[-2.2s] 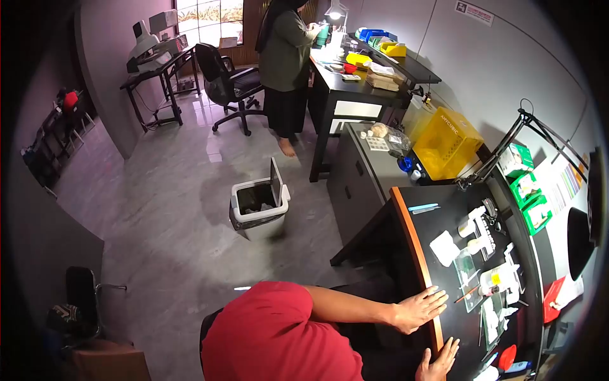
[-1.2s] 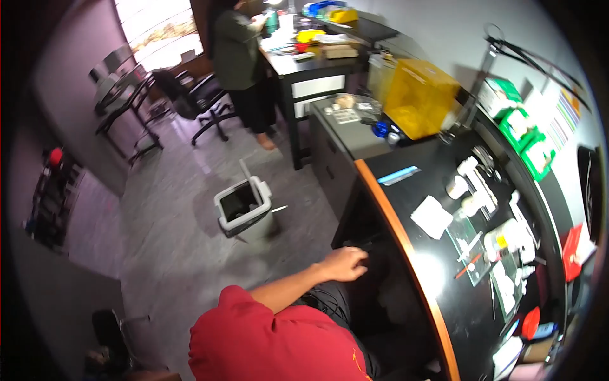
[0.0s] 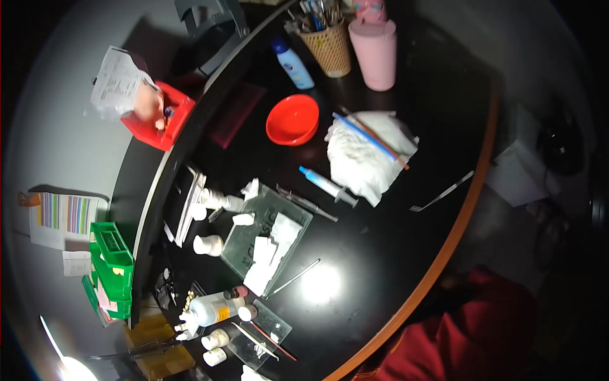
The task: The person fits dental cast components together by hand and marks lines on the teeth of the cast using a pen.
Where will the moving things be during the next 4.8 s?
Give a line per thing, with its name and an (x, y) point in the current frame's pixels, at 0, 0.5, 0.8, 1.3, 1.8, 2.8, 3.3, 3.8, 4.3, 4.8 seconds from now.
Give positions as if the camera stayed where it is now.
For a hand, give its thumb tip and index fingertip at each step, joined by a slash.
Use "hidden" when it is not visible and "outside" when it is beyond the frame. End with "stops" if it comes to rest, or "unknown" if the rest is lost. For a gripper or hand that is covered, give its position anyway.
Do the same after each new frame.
pink lidded tumbler: (375, 54) (375, 54) (375, 54) (375, 54) (371, 47) (383, 310) outside outside outside outside
left hand: (341, 351)/(346, 348) (330, 355)/(333, 348) (323, 370)/(328, 367) outside outside unknown
right hand: (432, 276)/(434, 273) (423, 251)/(422, 250) (478, 207)/(477, 202) (382, 89)/(402, 54) (356, 69)/(390, 43) (380, 332)/(364, 274) outside/(340, 378) outside outside outside

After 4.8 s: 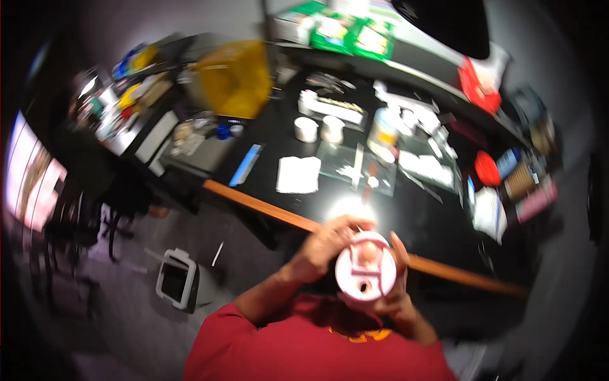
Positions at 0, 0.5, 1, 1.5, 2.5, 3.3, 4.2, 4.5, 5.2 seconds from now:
pink lidded tumbler: (365, 266) (396, 248) (422, 258) (542, 282) hidden hidden hidden hidden (459, 228)
left hand: (348, 230)/(370, 226) (338, 201)/(353, 205) (342, 214)/(350, 216) (348, 218)/(352, 218) (348, 219)/(354, 216) (347, 223)/(354, 219) (350, 222)/(356, 218) (349, 222)/(356, 217) (352, 218)/(358, 215)
right hand: (345, 289)/(389, 244) (357, 275)/(427, 220) (397, 279)/(460, 217) unknown

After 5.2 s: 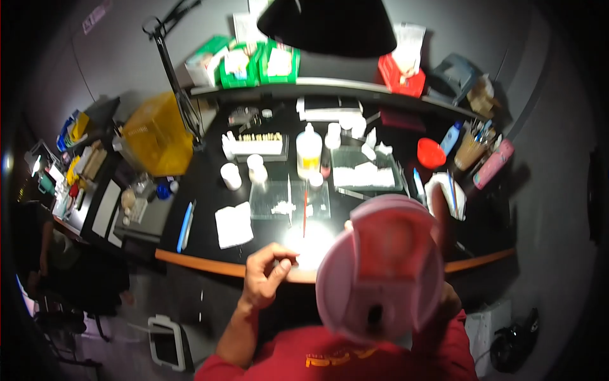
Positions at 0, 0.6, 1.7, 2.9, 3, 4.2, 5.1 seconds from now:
pink lidded tumbler: (381, 270) (344, 241) (345, 252) (369, 272) (389, 275) (478, 175) (480, 175)
left hand: (289, 262)/(295, 256) (350, 282)/(336, 212) (361, 265)/(356, 244) (387, 284)/(382, 263) (386, 295)/(381, 255) (313, 266)/(308, 267) (314, 286)/(308, 278)
right hand: (338, 292)/(403, 195) (324, 279)/(361, 207) (327, 287)/(352, 217) (362, 288)/(371, 246) (366, 306)/(399, 244) (468, 172)/(488, 165) (489, 182)/(509, 182)

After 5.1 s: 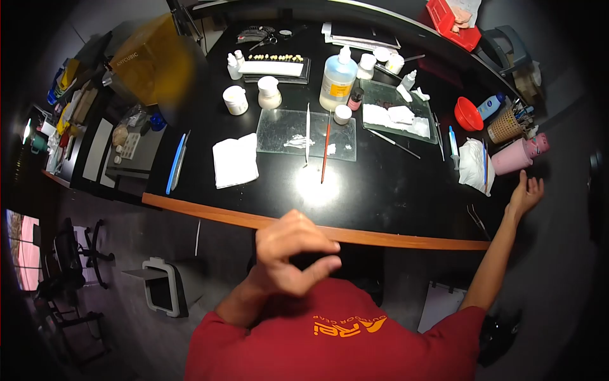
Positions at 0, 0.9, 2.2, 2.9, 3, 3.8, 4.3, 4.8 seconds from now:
left hand: (338, 258)/(332, 248) outside (254, 237)/(262, 252) (296, 263)/(291, 266) (319, 261)/(309, 265) (372, 140)/(355, 149) (372, 150)/(359, 153) (378, 167)/(353, 165)
right hand: (522, 169)/(539, 178) (443, 140)/(455, 129) (410, 154)/(410, 143) (430, 140)/(430, 137) (432, 140)/(433, 139) (423, 145)/(424, 143) (474, 17)/(473, 6) (469, 9)/(471, 4)

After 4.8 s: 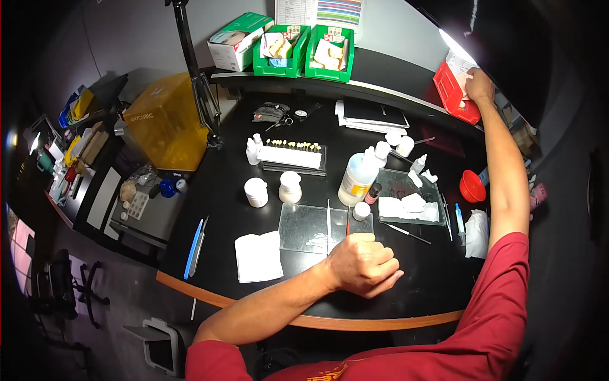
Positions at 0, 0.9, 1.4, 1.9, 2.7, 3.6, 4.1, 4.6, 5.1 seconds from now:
upper dental cast with palate: hidden (374, 244) (393, 238) (399, 216) (398, 211) (354, 217) (343, 215) (348, 225) (352, 234)
horseshoe-shaped lower dental cast: hidden hidden hidden hidden (492, 104) (407, 238) (404, 243) (401, 257) (401, 260)
left hand: (399, 271)/(377, 272) (401, 244)/(407, 242) (391, 238)/(400, 239) (389, 234)/(395, 238) (384, 228)/(392, 233) (387, 249)/(386, 205) (393, 238)/(384, 209) (394, 253)/(389, 223) (399, 260)/(394, 229)
right hand: (473, 77)/(474, 71) (430, 227)/(431, 219) (464, 103)/(465, 99) (459, 98)/(462, 100) (506, 103)/(499, 98) (424, 237)/(416, 234) (422, 248)/(414, 245) (422, 230)/(395, 235) (414, 236)/(387, 252)

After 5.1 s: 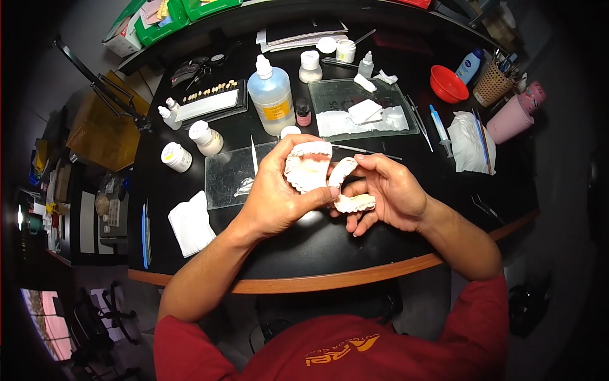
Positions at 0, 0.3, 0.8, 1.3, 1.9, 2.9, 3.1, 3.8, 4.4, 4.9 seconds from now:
upper dental cast with palate: (308, 167) (307, 164) (304, 158) (307, 160) (303, 158) (315, 186) (316, 185) (314, 181) (318, 186) (319, 188)
horseshoe-shaped lower dental cast: (347, 190) (350, 190) (350, 201) (347, 204) (351, 205) (361, 219) stops
left hand: (338, 193)/(324, 150) (333, 188)/(321, 150) (324, 170)/(313, 142) (325, 169)/(314, 142) (323, 164)/(311, 141) (325, 190)/(329, 167) (326, 190)/(328, 167) (324, 188)/(328, 165) (328, 192)/(332, 171) (329, 192)/(333, 173)
right hand: (362, 153)/(331, 183) (363, 154)/(332, 182) (351, 211)/(359, 206) (347, 218)/(354, 199) (348, 208)/(355, 192) outside outside outside outside outside

